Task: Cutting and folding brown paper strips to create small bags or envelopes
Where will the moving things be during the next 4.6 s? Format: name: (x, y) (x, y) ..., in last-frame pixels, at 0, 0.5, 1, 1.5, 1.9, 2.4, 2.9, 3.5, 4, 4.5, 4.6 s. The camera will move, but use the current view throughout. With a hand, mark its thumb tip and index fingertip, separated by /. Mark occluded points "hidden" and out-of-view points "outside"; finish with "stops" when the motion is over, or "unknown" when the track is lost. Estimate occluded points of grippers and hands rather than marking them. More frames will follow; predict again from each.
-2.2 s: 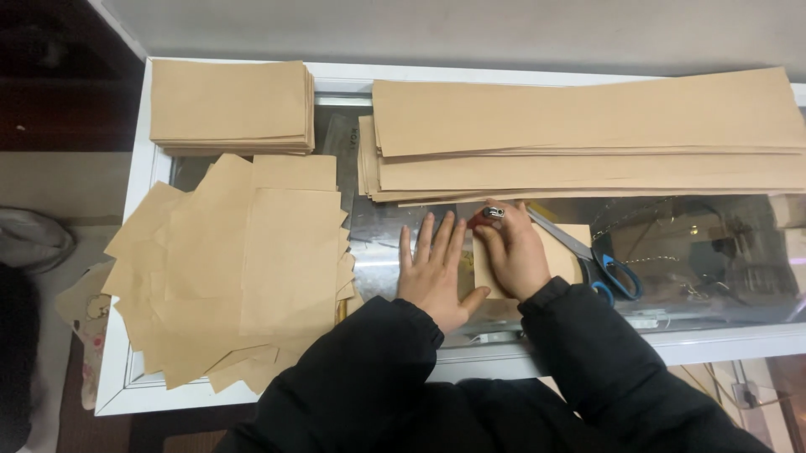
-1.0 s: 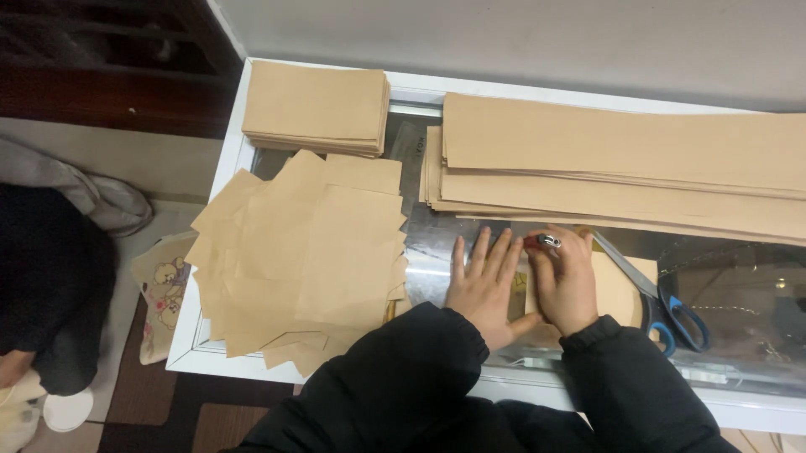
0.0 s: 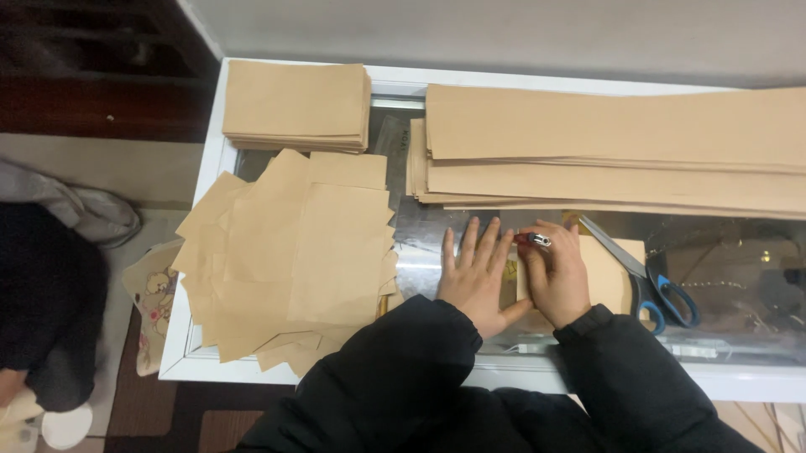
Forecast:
red lighter: (530, 239) (550, 299) (680, 256) outside stops
scissors with black and blue handles: (644, 273) (644, 273) (644, 273) (644, 273) (644, 273) (682, 243) (664, 254) (667, 274) (547, 320) (510, 349) (516, 343)
short brown paper piece: (597, 277) (584, 264) (594, 271) (584, 268) (572, 273) (577, 280) (565, 304) (519, 264) (507, 219) (510, 212) (512, 212)
left hand: (528, 306)/(509, 233) (529, 310)/(514, 235) (537, 299)/(541, 247) (533, 308)/(542, 268) (537, 317)/(539, 287) (544, 320)/(536, 287) (492, 318)/(498, 309) (484, 277)/(481, 262) (497, 252)/(501, 258) (486, 234)/(514, 249) (488, 234)/(518, 254)
right hand: (521, 247)/(522, 241) (547, 301)/(545, 294) (678, 259)/(685, 269) outside (791, 293)/outside (770, 284)/(779, 260) (710, 292)/(708, 272) (695, 312)/(698, 304) (567, 380)/(555, 321) (544, 379)/(506, 344) (543, 371)/(507, 342)

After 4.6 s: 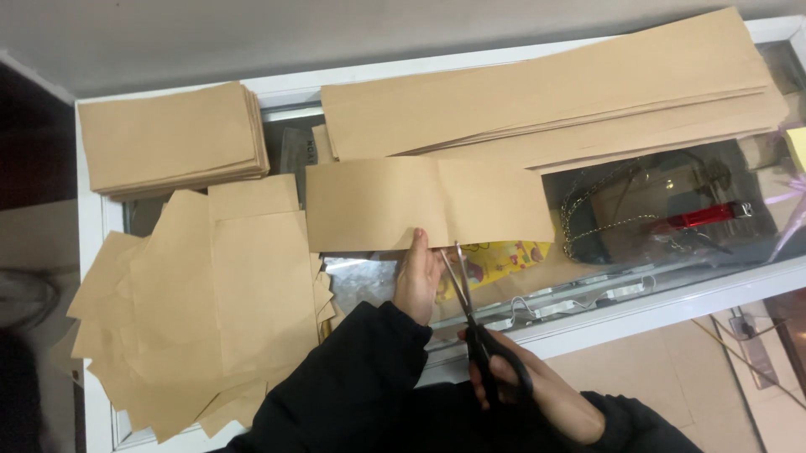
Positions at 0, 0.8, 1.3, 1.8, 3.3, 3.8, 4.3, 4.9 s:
scissors with black and blue handles: (472, 323) (471, 284) (472, 279) (471, 281) (466, 285) (480, 268) (481, 259) (480, 260)
left hand: (415, 231)/(451, 242) (429, 236)/(484, 268) (431, 237)/(483, 273) (430, 237)/(485, 279) (428, 234)/(472, 268) (439, 240)/(476, 267) (443, 238)/(467, 254) (444, 239)/(465, 253)
right hand: (491, 359)/(457, 334) (480, 316)/(454, 306) (481, 310)/(454, 297) (473, 310)/(459, 312) (464, 322)/(451, 312) (492, 295)/(467, 279) (490, 285)/(466, 282) (489, 287)/(468, 287)

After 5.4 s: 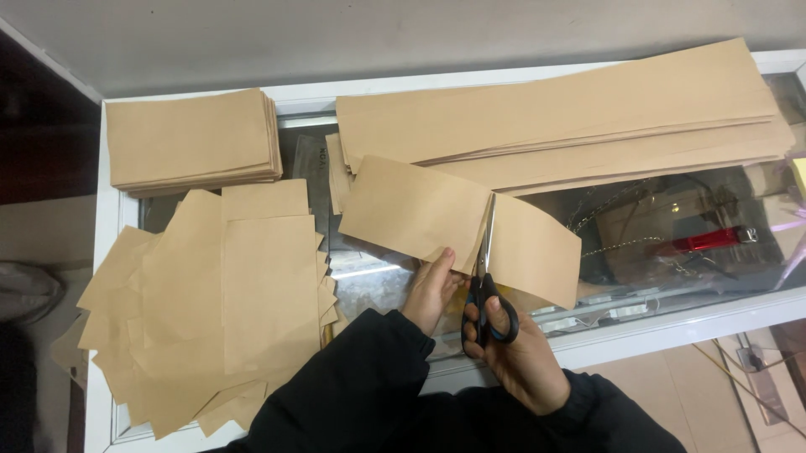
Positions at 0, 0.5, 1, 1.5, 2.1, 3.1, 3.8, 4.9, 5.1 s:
scissors with black and blue handles: (482, 273) (482, 274) (483, 273) (486, 273) (490, 275) (620, 261) (608, 258) (607, 231) (612, 233)
short brown paper piece: (450, 223) (450, 225) (450, 225) (450, 223) (417, 211) (408, 173) (192, 283) hidden hidden
short brown paper piece: hidden hidden hidden hidden (535, 249) (484, 239) hidden hidden hidden
long brown paper strip: (548, 109) (548, 109) (548, 109) (548, 109) (548, 109) (548, 109) (548, 109) (650, 69) (668, 68)
left hand: (451, 250)/(475, 256) (451, 252)/(476, 258) (453, 251)/(474, 267) (455, 253)/(479, 262) (444, 247)/(452, 270) (421, 267)/(392, 235) (158, 326)/(101, 302) (377, 153)/(378, 150) (368, 146)/(371, 140)
right hand: (493, 298)/(468, 298) (492, 300)/(469, 301) (494, 299)/(471, 300) (495, 297)/(474, 300) (506, 309)/(480, 300) (608, 259)/(637, 243) (592, 255)/(623, 236) (598, 265)/(630, 237) (599, 265)/(630, 239)

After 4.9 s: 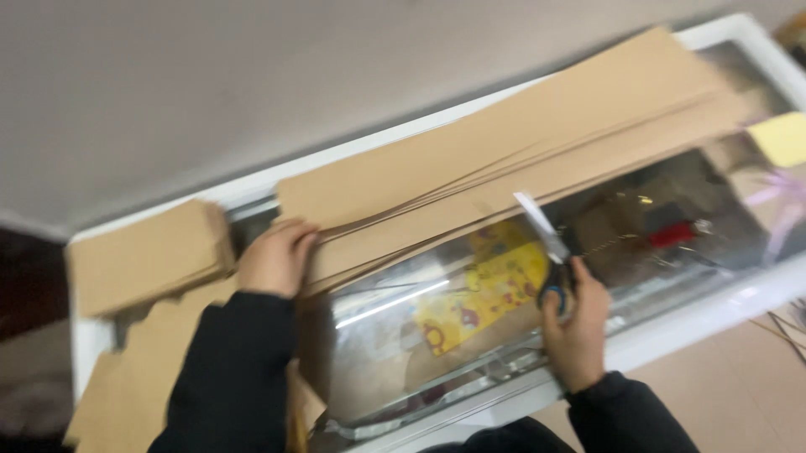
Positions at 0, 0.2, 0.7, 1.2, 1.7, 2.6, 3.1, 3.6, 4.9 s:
scissors with black and blue handles: (557, 257) (559, 259) (587, 255) (580, 251) (572, 254) (574, 263) (580, 260) stops
long brown paper strip: (491, 141) (493, 144) (371, 197) (275, 239) (310, 190) (397, 302) (403, 339) (420, 326) (429, 317)
right hand: (553, 295)/(576, 261) (553, 295)/(578, 263) (569, 297)/(606, 264) (561, 296)/(591, 263) (561, 296)/(585, 265) (573, 295)/(596, 267) (572, 311)/(572, 290) (551, 352)/(560, 319) (569, 356)/(578, 326)

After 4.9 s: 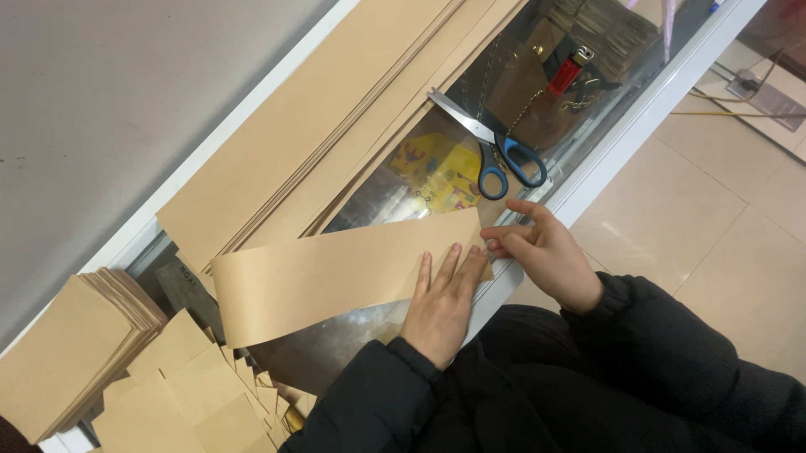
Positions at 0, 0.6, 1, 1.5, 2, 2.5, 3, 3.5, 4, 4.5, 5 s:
long brown paper strip: (346, 277) (344, 280) (344, 278) (350, 279) (366, 270) (354, 290) (398, 250) (388, 259) (397, 266) stops
left hand: (459, 292)/(483, 252) (462, 295)/(483, 250) (470, 301)/(484, 249) (449, 283)/(438, 238) (388, 280)/(349, 245) (405, 279)/(357, 252) (424, 260)/(384, 228) (369, 283)/(325, 254) (372, 298)/(325, 273) (341, 308)/(286, 293) (333, 310)/(274, 305)
right hand: (506, 240)/(509, 207) (503, 239)/(504, 207) (498, 243)/(500, 204) (464, 263)/(452, 227) (464, 263)/(453, 226) (450, 253)/(433, 218) (435, 252)/(425, 205) (439, 249)/(428, 202) (455, 239)/(438, 192) (456, 240)/(438, 192) (455, 246)/(438, 197)

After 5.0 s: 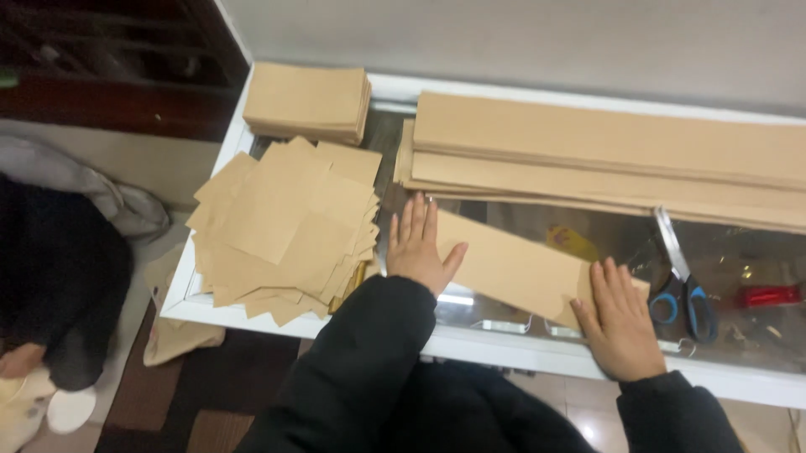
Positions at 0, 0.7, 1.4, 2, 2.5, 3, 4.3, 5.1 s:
red lighter: (771, 296) (771, 296) hidden hidden hidden hidden (794, 304) (727, 265)
long brown paper strip: (523, 269) (516, 280) (522, 283) (533, 284) (540, 287) (532, 286) (517, 273) (558, 269)
left hand: (464, 243)/(431, 202) (450, 279)/(428, 236) (436, 283)/(425, 247) (413, 266)/(394, 240) (419, 279)/(407, 259) (418, 280)/(408, 255) (458, 306)/(447, 269) (515, 319)/(481, 266)
right hand: (576, 302)/(595, 265) (582, 317)/(594, 286) (592, 296)/(598, 274) (597, 316)/(601, 286) (598, 315)/(604, 283) (596, 315)/(604, 286) (788, 291)/(793, 295) (724, 252)/(719, 245)

